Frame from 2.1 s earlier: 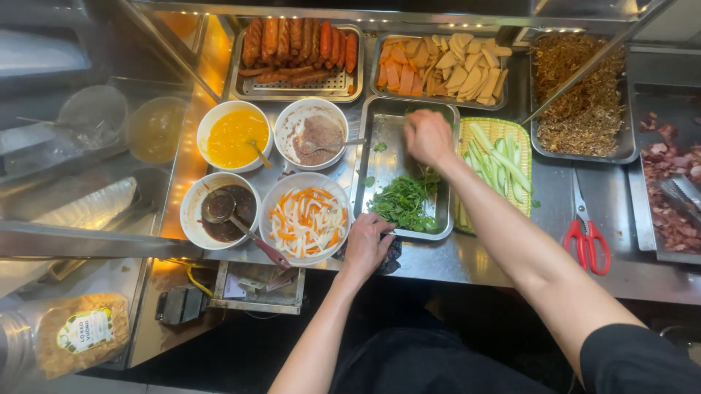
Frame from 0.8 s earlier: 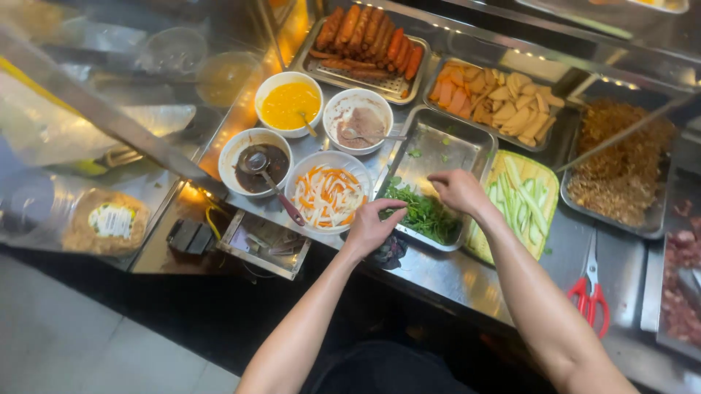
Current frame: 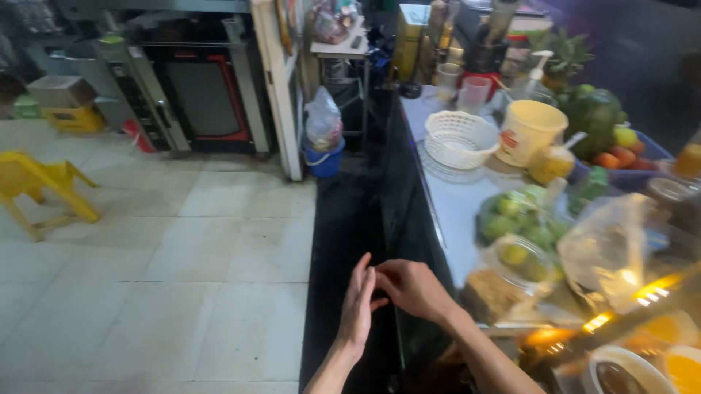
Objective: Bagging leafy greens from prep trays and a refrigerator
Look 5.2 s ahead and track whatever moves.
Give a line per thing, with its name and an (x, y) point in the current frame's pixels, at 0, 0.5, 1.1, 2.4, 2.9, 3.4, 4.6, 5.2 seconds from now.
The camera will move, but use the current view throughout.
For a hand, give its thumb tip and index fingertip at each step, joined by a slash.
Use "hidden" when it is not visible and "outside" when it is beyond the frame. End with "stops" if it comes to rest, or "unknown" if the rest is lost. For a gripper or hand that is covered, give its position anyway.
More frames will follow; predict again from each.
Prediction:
left hand: (369, 271)/(369, 254) (186, 177)/(197, 179) outside outside outside outside outside outside
right hand: (375, 274)/(374, 279) (193, 218)/(188, 216) outside outside outside outside outside outside

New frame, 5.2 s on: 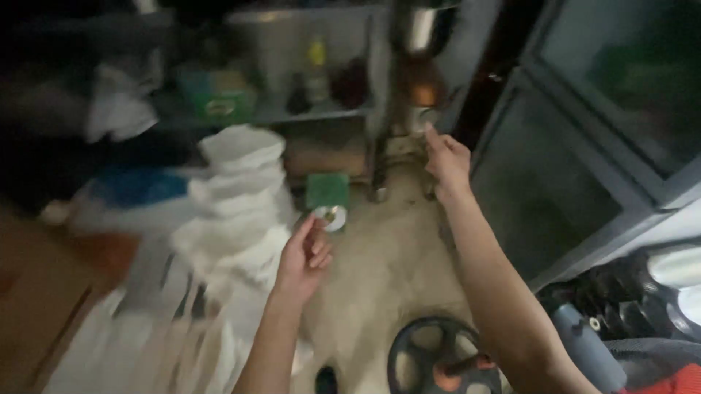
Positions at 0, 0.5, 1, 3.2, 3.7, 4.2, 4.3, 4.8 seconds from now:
green plastic bag of leafy greens: hidden hidden hidden outside outside (579, 59) (535, 72) (423, 104)
glass refrigerator door: (635, 71) (635, 71) (635, 71) hidden hidden hidden outside outside
left hand: (313, 216)/(326, 223) (446, 64)/(455, 70) outside outside outside (593, 19)/(571, 26) (551, 27)/(540, 34) (433, 81)/(425, 82)
right hand: (427, 128)/(428, 152) (538, 57)/(534, 77) (595, 15)/(592, 20) unknown

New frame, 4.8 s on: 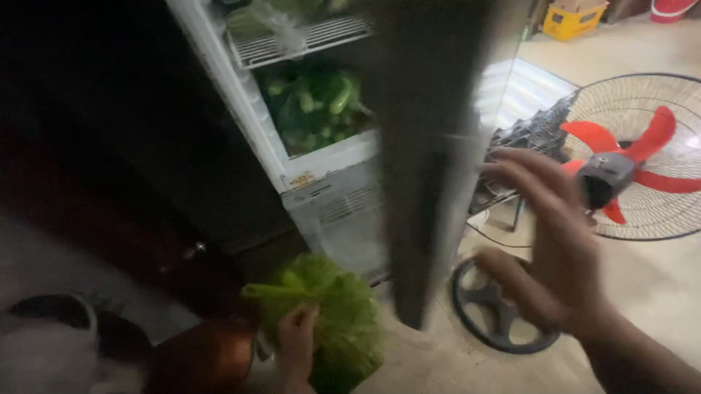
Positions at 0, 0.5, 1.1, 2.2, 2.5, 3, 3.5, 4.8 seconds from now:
green plastic bag of leafy greens: (326, 323) (451, 250) outside outside outside outside outside outside
glass refrigerator door: (444, 142) (487, 6) hidden hidden hidden hidden hidden hidden
left hand: (313, 304)/(311, 318) (450, 242)/(431, 253) outside outside outside outside outside outside
right hand: (479, 250)/(501, 165) (625, 141)/(604, 167) outside outside outside outside outside outside

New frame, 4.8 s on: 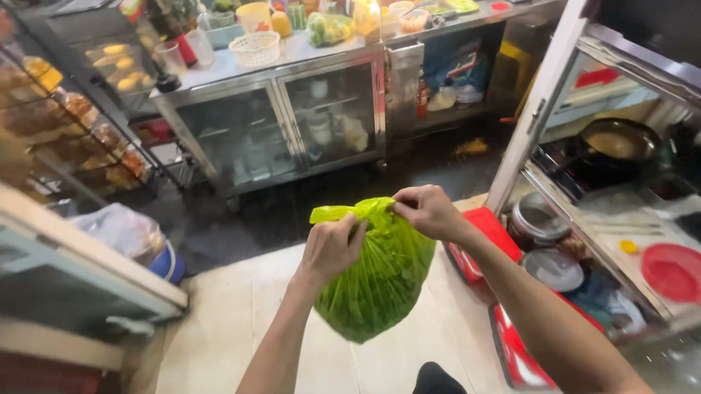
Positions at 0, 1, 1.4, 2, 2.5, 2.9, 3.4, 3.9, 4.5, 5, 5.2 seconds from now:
green plastic bag of leafy greens: (372, 271) (441, 22) outside outside outside outside outside outside stops
left hand: (361, 225)/(352, 236) (417, 15)/(418, 18) outside outside outside outside outside outside stops
right hand: (394, 207)/(389, 208) outside outside outside outside outside outside outside outside outside outside

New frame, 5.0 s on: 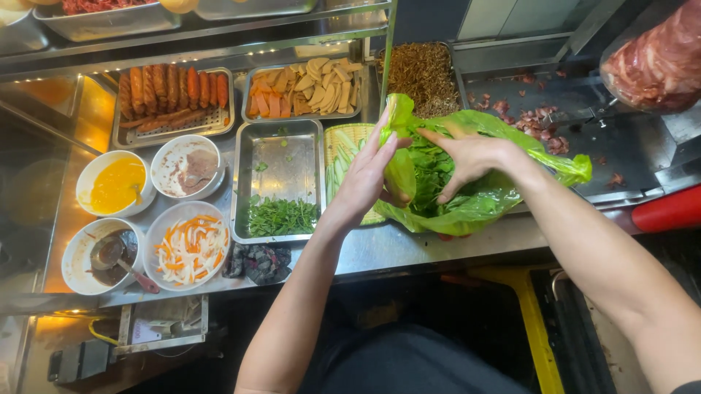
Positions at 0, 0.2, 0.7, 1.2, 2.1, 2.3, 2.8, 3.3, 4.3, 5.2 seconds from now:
bunch of fresh leafy herbs: hidden hidden hidden hidden (429, 149) (428, 141) (434, 136) (438, 129) (454, 120) (436, 69)
left hand: (393, 136)/(387, 105) (396, 135)/(392, 104) (403, 160)/(396, 91) (393, 165)/(402, 91) (402, 168)/(415, 65) (402, 169)/(411, 68) (401, 167)/(417, 69) (396, 155)/(408, 89) (374, 162)/(362, 78) (370, 186)/(359, 129)
right hand: (438, 207)/(421, 129) (434, 200)/(423, 128) (442, 186)/(424, 142) (433, 201)/(421, 131) (436, 176)/(424, 119) (442, 169)/(430, 109) (472, 143)/(436, 100) (479, 144)/(443, 104) (487, 149)/(462, 82) (483, 97)/(475, 48)

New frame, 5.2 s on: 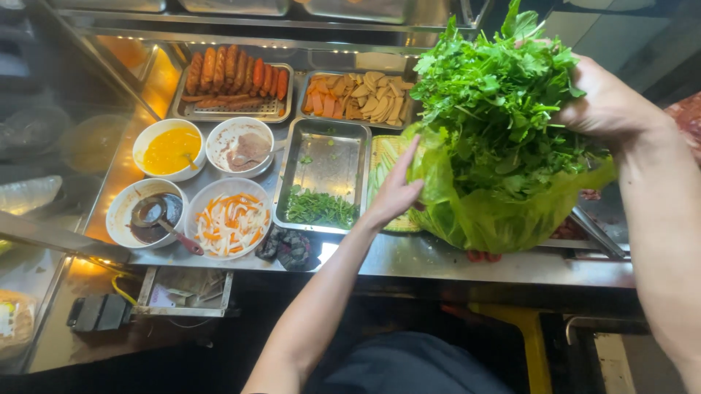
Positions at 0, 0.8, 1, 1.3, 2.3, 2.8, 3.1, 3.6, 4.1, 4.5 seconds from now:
green plastic bag of leafy greens: (498, 202) (487, 190) (487, 190) (487, 190) (487, 190) (487, 190) (487, 190) (487, 190) (482, 193) (481, 190)
bunch of fresh leafy herbs: (495, 93) (330, 152) (325, 158) (327, 157) (320, 161) stops
left hand: (425, 184)/(423, 130) (297, 202)/(301, 193) (287, 169)/(282, 159) (294, 163)/(291, 147) (307, 181)/(306, 160) (292, 167)/(299, 165) (336, 165)/(341, 168) (426, 157)/(414, 169) (419, 175)/(406, 182) (418, 191)/(409, 198)
right hand: (543, 121)/(540, 78) (320, 162)/(338, 131) (315, 183)/(329, 145) (302, 185)/(320, 144) (334, 130)/(324, 121) (333, 134)/(328, 124) (336, 139)/(333, 126) (514, 109)/(515, 92) (463, 141)/(469, 132) (458, 140)/(456, 132)

